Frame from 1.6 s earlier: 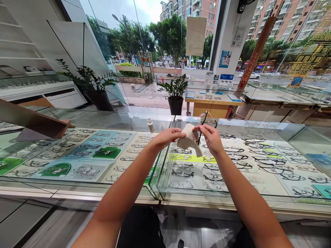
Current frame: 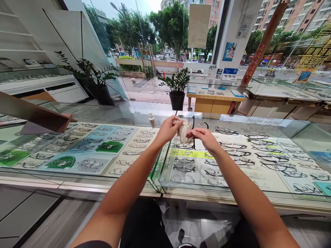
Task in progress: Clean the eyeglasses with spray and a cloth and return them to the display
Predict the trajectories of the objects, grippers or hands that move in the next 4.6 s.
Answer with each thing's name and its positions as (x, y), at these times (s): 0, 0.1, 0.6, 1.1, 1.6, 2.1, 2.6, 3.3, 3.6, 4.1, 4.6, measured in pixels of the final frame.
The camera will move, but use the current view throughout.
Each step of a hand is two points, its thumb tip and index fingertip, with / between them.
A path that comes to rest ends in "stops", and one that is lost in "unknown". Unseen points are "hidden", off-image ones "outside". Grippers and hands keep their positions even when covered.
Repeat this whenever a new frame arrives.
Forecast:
beige cleaning cloth: (184, 132) (184, 131) (186, 125) (187, 127) (187, 131) (188, 131) (189, 131) (190, 127) (188, 130) (187, 130) (192, 127)
left hand: (185, 122)/(181, 123) (186, 121)/(181, 124) (192, 126)/(188, 128) (191, 124)/(185, 121) (190, 124)/(187, 126) (190, 124)/(187, 123) (191, 125)/(192, 120) (192, 125)/(190, 121) (191, 125)/(189, 127) (192, 125)/(188, 129) (191, 126)/(190, 127)

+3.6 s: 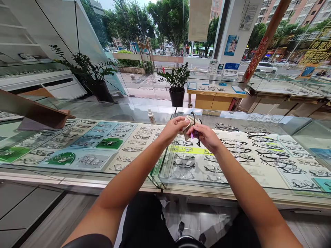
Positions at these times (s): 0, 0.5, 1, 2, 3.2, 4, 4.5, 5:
beige cleaning cloth: (187, 127) (186, 127) (192, 123) (193, 123) (196, 122) (195, 130) (192, 132) (195, 135)
black half-rim eyeglasses: (194, 130) (193, 128) (193, 127) (191, 127) (193, 126) (202, 123) (198, 121) (196, 124)
left hand: (191, 121)/(188, 123) (191, 122)/(188, 126) (191, 122)/(190, 123) (193, 125)/(191, 125) (193, 128)/(190, 125) (193, 121)/(190, 130) (200, 134)/(196, 131) (195, 128)/(196, 128)
right hand: (193, 127)/(189, 133) (192, 128)/(190, 134) (192, 128)/(190, 135) (190, 131)/(188, 135) (193, 128)/(191, 131) (203, 118)/(199, 123) (198, 120)/(194, 123) (196, 121)/(194, 122)

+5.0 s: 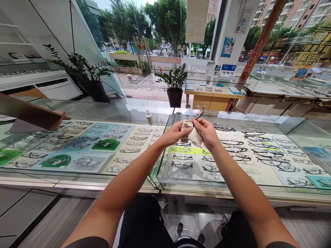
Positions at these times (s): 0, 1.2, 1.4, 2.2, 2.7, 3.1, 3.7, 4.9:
beige cleaning cloth: (192, 134) (190, 136) (190, 132) (154, 143) (149, 136) stops
black half-rim eyeglasses: (193, 124) (192, 123) (192, 125) (205, 116) (191, 121) (189, 123) (189, 113) (188, 113)
left hand: (193, 128)/(194, 128) (191, 126)/(192, 127) (188, 121)/(186, 130) (162, 135)/(160, 132) (188, 128)/(185, 109) (191, 131)/(188, 116) (183, 119)/(171, 108) (182, 119)/(170, 109)
right hand: (194, 121)/(192, 122) (192, 123)/(193, 125) (192, 122)/(193, 122) (206, 115)/(205, 117) (196, 122)/(196, 128) (197, 125)/(197, 132) (196, 122)/(205, 108) (197, 120)/(205, 110)

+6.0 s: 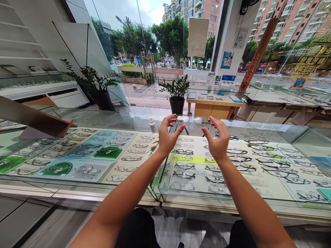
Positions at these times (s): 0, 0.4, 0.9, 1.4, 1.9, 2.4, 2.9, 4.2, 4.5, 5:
right hand: (202, 128)/(208, 117) (203, 127)/(210, 117) (203, 127)/(207, 119) (203, 128)/(208, 119) (202, 128)/(206, 119) (202, 128)/(205, 119) (201, 128)/(207, 120) (205, 127)/(207, 118) (208, 123)/(205, 121) (208, 124)/(203, 122)

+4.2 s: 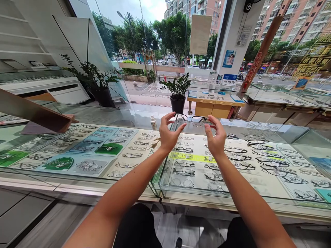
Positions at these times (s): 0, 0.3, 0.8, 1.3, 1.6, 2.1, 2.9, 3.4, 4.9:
black half-rim eyeglasses: (190, 120) (191, 121) (190, 122) (191, 123) (193, 124) (196, 128) (198, 125) (192, 126) (233, 133)
left hand: (186, 125)/(173, 113) (187, 126)/(175, 114) (187, 126)/(176, 114) (188, 127)/(178, 115) (192, 131)/(184, 116) (195, 135)/(189, 119) (192, 129)/(190, 131) (192, 127)/(190, 129) (231, 134)/(229, 135)
right hand: (206, 125)/(208, 116) (209, 121)/(206, 119) (209, 122)/(204, 120) (209, 122)/(203, 120) (205, 126)/(202, 124) (199, 130)/(199, 134) (200, 128)/(199, 130) (193, 134)/(191, 130) (193, 132)/(190, 129)

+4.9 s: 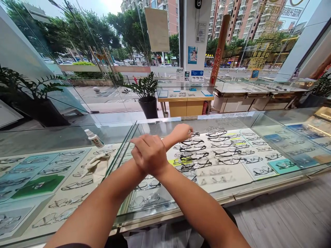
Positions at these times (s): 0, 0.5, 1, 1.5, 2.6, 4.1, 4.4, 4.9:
black half-rim eyeglasses: (192, 133) (186, 134) (176, 135) (162, 137) stops
black-framed eyeglasses: hidden (192, 133) (172, 126) (108, 143) (104, 145) (112, 148) (116, 147) (121, 145)
left hand: (192, 134)/(191, 134) (188, 133)/(188, 134) (177, 127)/(174, 128) (129, 138)/(132, 139) (130, 139)/(136, 141) (135, 143)/(139, 144) (135, 145)/(144, 142) (93, 131)/(70, 125)
right hand: (134, 145)/(129, 143) (136, 144)/(131, 141) (144, 141)/(140, 140) (139, 144)/(141, 145) (150, 135)/(151, 128) (135, 149)/(136, 144) (139, 147)/(140, 144) (143, 142)/(142, 146)

